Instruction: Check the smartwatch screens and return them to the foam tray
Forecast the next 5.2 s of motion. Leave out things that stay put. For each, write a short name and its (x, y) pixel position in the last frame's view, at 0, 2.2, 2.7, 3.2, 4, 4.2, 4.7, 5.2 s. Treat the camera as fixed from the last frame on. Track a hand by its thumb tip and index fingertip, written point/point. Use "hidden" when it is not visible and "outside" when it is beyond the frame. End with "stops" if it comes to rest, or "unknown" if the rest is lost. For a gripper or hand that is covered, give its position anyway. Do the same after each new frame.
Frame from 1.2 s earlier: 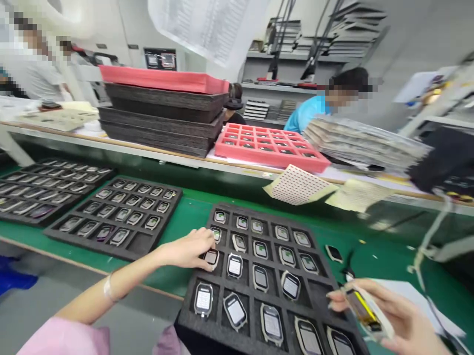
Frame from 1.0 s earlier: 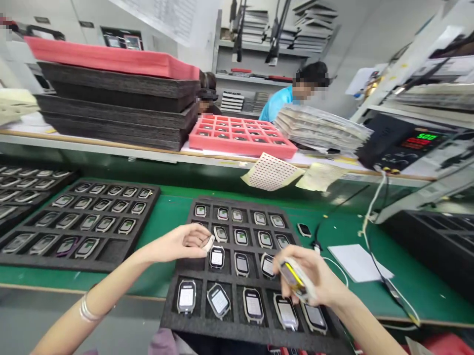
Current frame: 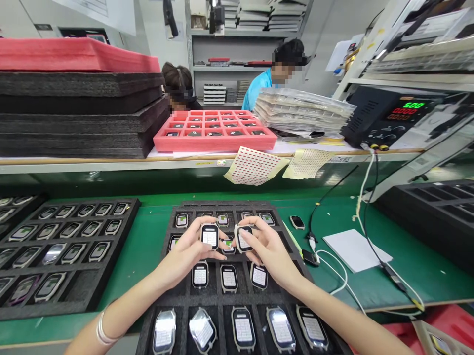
silver square smartwatch: (210, 236) hidden hidden (140, 324) (210, 273) (210, 270) (208, 272) (210, 266)
silver square smartwatch: (244, 238) hidden (327, 308) (255, 265) (255, 264) (251, 262) (256, 270) (251, 270)

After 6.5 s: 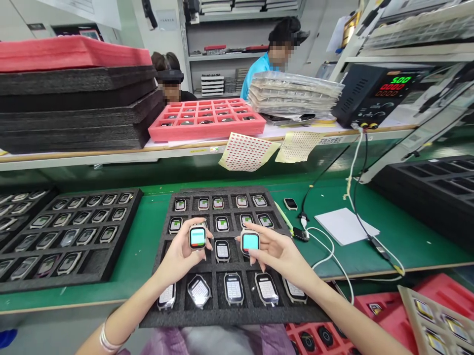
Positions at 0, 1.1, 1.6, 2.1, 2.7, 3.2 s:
silver square smartwatch: (198, 237) (192, 242) (186, 237) (177, 247) (180, 253) (183, 258)
silver square smartwatch: (250, 242) (264, 240) (279, 248) (278, 244) (285, 249) (292, 254)
silver square smartwatch: (196, 249) (196, 249) (196, 249) (196, 249) (199, 251) (206, 222)
silver square smartwatch: (249, 248) (249, 248) (249, 248) (249, 248) (249, 253) (259, 214)
left hand: (210, 247)/(205, 221) (203, 251)/(200, 222) (198, 247)/(193, 216) (181, 258)/(185, 236) (193, 254)/(201, 243) (208, 230)/(205, 214)
right hand: (250, 250)/(243, 222) (261, 249)/(259, 226) (277, 255)/(273, 236) (276, 251)/(266, 234) (253, 265)/(249, 246) (259, 223)/(249, 206)

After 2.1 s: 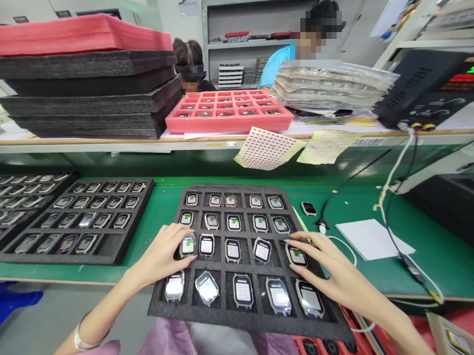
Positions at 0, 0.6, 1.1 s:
silver square smartwatch: (188, 245) (192, 251) (195, 258)
silver square smartwatch: (297, 254) (307, 262) (318, 271)
silver square smartwatch: (207, 245) (211, 250) (225, 224)
silver square smartwatch: (261, 249) (262, 259) (278, 220)
left hand: (191, 254)/(197, 233) (203, 251)/(212, 242) (223, 231)/(220, 214)
right hand: (293, 261)/(283, 241) (267, 272)/(263, 251) (281, 231)/(269, 210)

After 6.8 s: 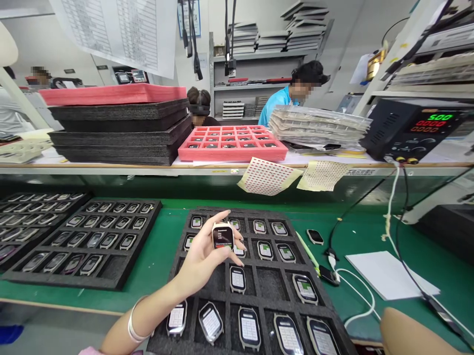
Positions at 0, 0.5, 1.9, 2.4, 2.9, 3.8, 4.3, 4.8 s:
silver square smartwatch: (223, 237) (214, 235) (226, 250) (225, 248) (225, 253) (209, 277) stops
silver square smartwatch: hidden hidden (264, 261) (260, 260) (257, 263) hidden hidden (268, 289)
silver square smartwatch: (237, 279) (237, 279) (237, 279) (237, 279) (237, 279) (237, 279) (236, 287) (283, 263)
left hand: (231, 245)/(230, 212) (225, 240)/(219, 209) (240, 257)/(238, 227) (241, 258)/(236, 223) (238, 269)/(231, 228) (162, 323)/(170, 311) (165, 322)/(174, 311) unknown

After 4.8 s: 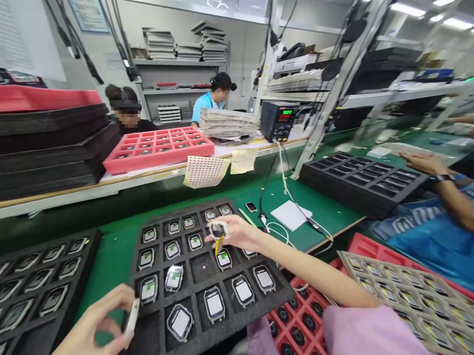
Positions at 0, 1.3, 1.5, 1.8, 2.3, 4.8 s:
silver square smartwatch: (218, 230) (204, 239) (205, 239) (202, 240) (199, 237) hidden
right hand: (223, 233)/(206, 230) (203, 235)/(197, 229) (204, 234)/(198, 229) (204, 237)/(197, 230) (202, 247)/(194, 224) unknown

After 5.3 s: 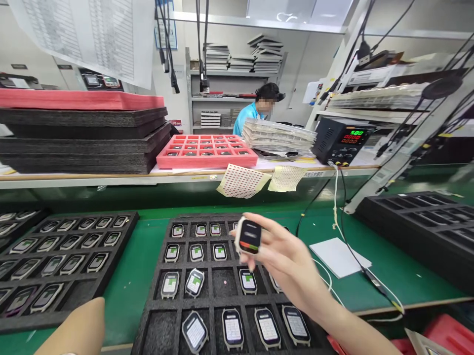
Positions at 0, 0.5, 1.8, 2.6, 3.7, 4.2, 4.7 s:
silver square smartwatch: hidden (166, 253) (199, 251) (198, 252) (190, 262) (163, 318) hidden
silver square smartwatch: (249, 236) (230, 243) (235, 255) (233, 257) (215, 259) (218, 277) (216, 279)
right hand: (261, 248)/(250, 216) (233, 253)/(227, 228) (236, 249)/(228, 242) (233, 252)/(225, 244) (216, 272)/(208, 246) (222, 287)/(210, 270) (226, 320)/(225, 312)

